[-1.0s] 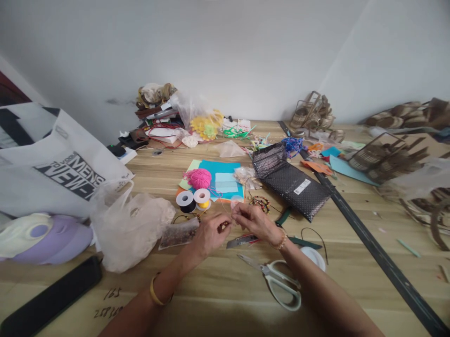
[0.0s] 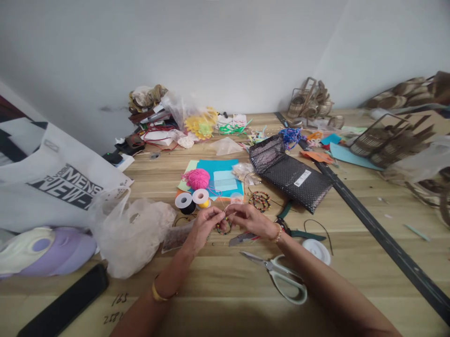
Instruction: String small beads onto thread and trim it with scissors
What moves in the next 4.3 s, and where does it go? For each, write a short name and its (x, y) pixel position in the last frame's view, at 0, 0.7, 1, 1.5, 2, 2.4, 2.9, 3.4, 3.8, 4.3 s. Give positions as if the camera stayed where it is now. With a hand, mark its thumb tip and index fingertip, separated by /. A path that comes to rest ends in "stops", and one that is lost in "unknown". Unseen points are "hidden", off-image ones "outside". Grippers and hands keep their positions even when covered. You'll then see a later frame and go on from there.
string of small beads: (224, 227) (231, 211) (232, 222) (224, 215) (225, 215) (228, 224) (223, 226) (222, 225) (222, 221) (220, 220)
left hand: (227, 214)/(225, 220) (228, 201)/(225, 206) (232, 210)/(229, 216) (221, 202)/(217, 204) (223, 204)/(219, 205) (232, 214)/(228, 218) (229, 217)/(224, 221) (228, 216)/(224, 220) (226, 216)/(224, 220) (222, 212)/(218, 214)
right hand: (228, 218)/(223, 219) (238, 207)/(233, 216) (231, 216)/(230, 223) (238, 221)/(229, 218) (237, 218)/(231, 214) (234, 214)/(231, 213) (229, 216)/(230, 220) (228, 215)/(230, 221) (225, 221)/(228, 225) (226, 220)/(226, 225)

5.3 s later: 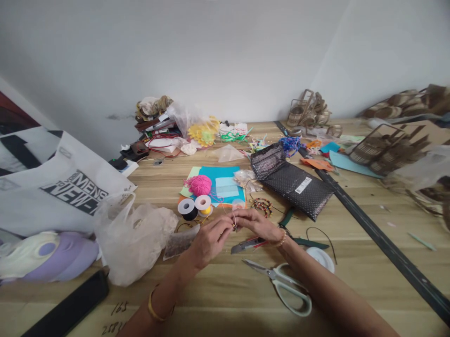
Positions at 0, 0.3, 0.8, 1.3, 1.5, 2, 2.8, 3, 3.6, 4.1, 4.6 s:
string of small beads: (233, 226) (235, 228) (233, 227) (227, 228) (229, 227) (225, 229) (224, 230) (225, 230) (229, 228) (227, 229) (224, 228)
left hand: (233, 230)/(236, 234) (235, 231)/(236, 235) (230, 224)/(229, 227) (227, 219)/(225, 222) stops
right hand: (234, 221)/(225, 222) (234, 224)/(231, 226) (234, 219)/(236, 223) (235, 220)/(238, 224) (232, 218)/(235, 222) (230, 221)/(233, 226) (230, 222)/(234, 225) (230, 222)/(233, 225) (232, 221)/(235, 224) (231, 221)/(233, 227) (230, 222)/(232, 227)

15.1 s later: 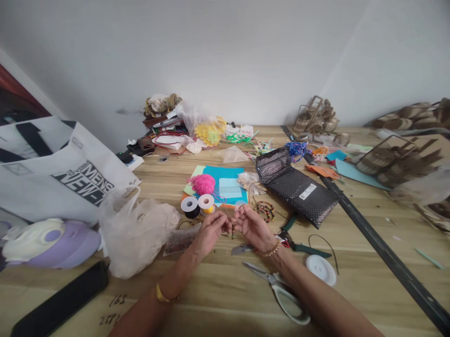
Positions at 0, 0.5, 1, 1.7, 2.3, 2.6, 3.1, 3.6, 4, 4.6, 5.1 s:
string of small beads: (230, 228) (231, 231) (231, 231) (231, 233) (235, 237) (238, 239) (237, 235) (237, 241) (239, 240) (239, 241) (231, 227)
left hand: (228, 218)/(226, 224) (235, 226)/(232, 222) (232, 224)/(230, 234) (235, 222)/(230, 233) (232, 222)/(232, 233) (236, 228)/(232, 238) (233, 223)/(231, 232) (236, 227)/(232, 238) (236, 229)/(232, 239) (237, 230)/(233, 239) (230, 216)/(228, 224)
right hand: (245, 207)/(242, 214) (242, 209)/(242, 218) (241, 208)/(242, 218) (241, 209)/(241, 218) (239, 210)/(241, 220) (236, 216)/(242, 226) (241, 210)/(243, 219) (236, 216)/(240, 226) (234, 218)/(239, 229) (234, 219)/(240, 228) (246, 209)/(246, 219)

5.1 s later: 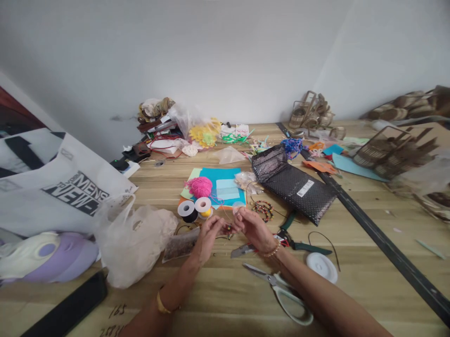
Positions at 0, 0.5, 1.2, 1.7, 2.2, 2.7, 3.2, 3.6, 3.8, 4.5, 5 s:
string of small beads: (227, 230) (228, 233) (226, 231) (225, 230) (225, 228) (220, 223) (229, 235) (229, 236) (228, 237) (223, 227) (222, 231)
left hand: (226, 219)/(225, 227) (233, 230)/(233, 231) (229, 229)/(224, 229) (228, 230)/(225, 231) (227, 227)/(223, 227) (221, 221)/(219, 219) (232, 233)/(230, 230) (230, 232)/(231, 232) (229, 234)/(229, 233) (223, 219)/(222, 221) (224, 218)/(220, 221)
right hand: (242, 212)/(243, 222) (241, 212)/(242, 222) (238, 213)/(239, 224) (235, 216)/(238, 229) (235, 218)/(232, 228) (241, 216)/(234, 215) (228, 227)/(227, 232) (228, 224)/(230, 231) (228, 225)/(230, 231) (230, 219)/(233, 223) (231, 222)/(235, 230)

